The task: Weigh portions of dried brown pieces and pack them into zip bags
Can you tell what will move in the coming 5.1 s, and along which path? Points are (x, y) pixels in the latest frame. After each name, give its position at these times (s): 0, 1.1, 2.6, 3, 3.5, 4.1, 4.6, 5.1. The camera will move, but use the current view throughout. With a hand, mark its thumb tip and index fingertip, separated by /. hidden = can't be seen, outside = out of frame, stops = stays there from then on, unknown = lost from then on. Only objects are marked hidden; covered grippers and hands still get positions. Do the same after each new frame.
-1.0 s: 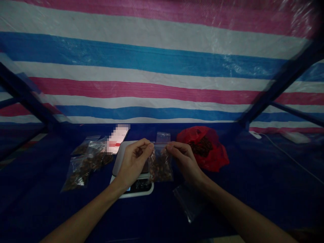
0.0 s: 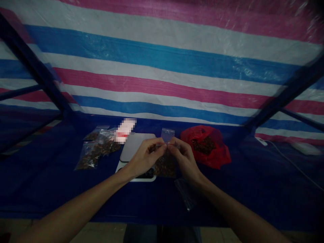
zip bag filled with dried brown pieces: (166, 162) (88, 136) hidden hidden hidden hidden hidden hidden
pinch of dried brown pieces: hidden hidden hidden (195, 138) (173, 138) (168, 147) hidden hidden
left hand: (168, 146)/(165, 154) (98, 118)/(95, 122) (122, 123)/(125, 113) (108, 122)/(111, 112) (115, 125)/(121, 117) (119, 127)/(124, 119) (118, 127)/(124, 120) (120, 128)/(125, 122)
right hand: (168, 145)/(170, 154) (213, 145)/(206, 147) (197, 134)/(194, 133) (196, 135)/(195, 134) (171, 141)/(170, 138) (167, 145)/(165, 143) (166, 147)/(165, 145) (165, 147)/(165, 145)

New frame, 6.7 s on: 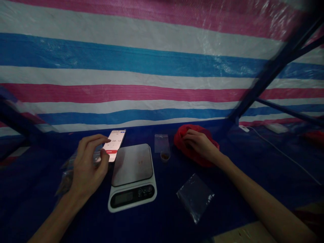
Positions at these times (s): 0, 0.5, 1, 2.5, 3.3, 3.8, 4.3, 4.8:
left hand: (106, 149)/(110, 142) (106, 148)/(111, 141) (106, 148)/(112, 143) (116, 148)/(122, 142) (113, 147)/(121, 140) (117, 149)/(125, 144) stops
right hand: (187, 140)/(182, 144) (172, 148)/(170, 149) (164, 156)/(161, 155) (193, 139)/(188, 139) (188, 141)/(183, 140) (186, 143)/(184, 142) (164, 159)/(162, 160) (194, 138)/(188, 141)

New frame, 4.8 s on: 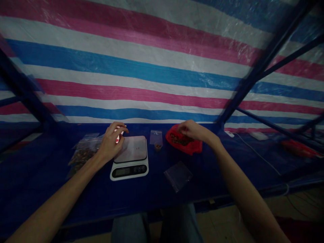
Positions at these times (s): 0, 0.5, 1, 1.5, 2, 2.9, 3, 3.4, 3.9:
left hand: (122, 134)/(129, 133) (122, 135)/(129, 134) (121, 134)/(128, 134) (121, 134)/(127, 133) (122, 135)/(128, 134) (122, 135)/(127, 133) (122, 135)/(127, 133) (123, 134)/(128, 134) (101, 125)/(108, 121)
right hand: (182, 132)/(177, 135) (173, 139)/(170, 137) (175, 140)/(171, 138) (177, 133)/(173, 134) (160, 141)/(155, 144) (189, 137)/(184, 139) (189, 137)/(183, 138) (184, 143)/(179, 140) (187, 136)/(182, 136)

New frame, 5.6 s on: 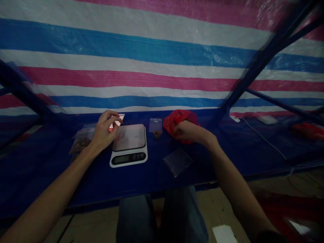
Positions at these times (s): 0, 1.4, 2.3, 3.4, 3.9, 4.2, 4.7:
left hand: (116, 123)/(122, 123) (114, 123)/(120, 123) (117, 124)/(123, 124) (115, 122)/(120, 122) (115, 123)/(119, 124) (112, 126)/(116, 124) (104, 123)/(107, 123)
right hand: (179, 137)/(177, 138) (180, 128)/(177, 133) (155, 132)/(153, 131) (159, 128)/(157, 126) (194, 122)/(193, 124) (185, 121)/(179, 119) (188, 115)/(182, 116)

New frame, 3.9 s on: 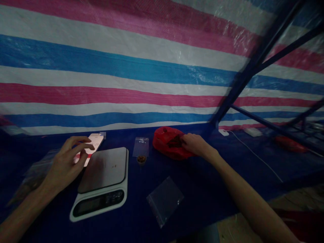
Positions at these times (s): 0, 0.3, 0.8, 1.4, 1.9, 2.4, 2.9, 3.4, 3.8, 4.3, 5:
pinch of dried brown pieces: hidden hidden (174, 137) (137, 149) (133, 150) (136, 153) (139, 153) (137, 157) hidden hidden hidden
left hand: (87, 151)/(93, 151) (83, 154)/(89, 152) (69, 154)/(74, 153) (76, 154)/(83, 154) (76, 155)/(84, 156) (75, 153)/(82, 157) (77, 154)/(83, 158) (78, 155)/(86, 158) (78, 154)/(85, 158) (76, 153)/(83, 157) (75, 152)/(82, 157)
right hand: (184, 141)/(183, 143) (174, 139)/(168, 137) (177, 134)/(170, 135) (136, 150)/(136, 146) (133, 149)/(134, 146) (137, 152)/(138, 149) (139, 151)/(139, 148) (137, 156)/(137, 153) (136, 160)/(134, 158) (139, 152)/(138, 150) (158, 161)/(154, 164)

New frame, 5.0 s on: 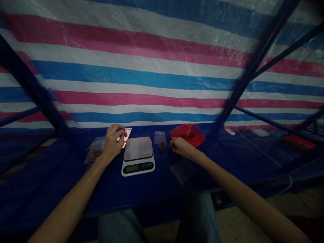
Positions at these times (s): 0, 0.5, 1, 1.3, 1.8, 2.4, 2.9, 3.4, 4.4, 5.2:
left hand: (123, 134)/(127, 137) (124, 134)/(128, 138) (125, 135)/(129, 138) (125, 135)/(129, 138) (125, 134)/(129, 138) (125, 134)/(128, 138) (125, 134)/(128, 138) (123, 134)/(127, 138) (137, 144)/(142, 145) (129, 136)/(132, 139)
right hand: (174, 147)/(172, 150) (162, 143)/(161, 143) (164, 141)/(163, 142) (168, 162)/(166, 164) (164, 141)/(162, 143) (158, 148)/(155, 147) (157, 144)/(156, 145) (166, 134)/(163, 132) (155, 149)/(154, 148) (165, 138)/(163, 138)

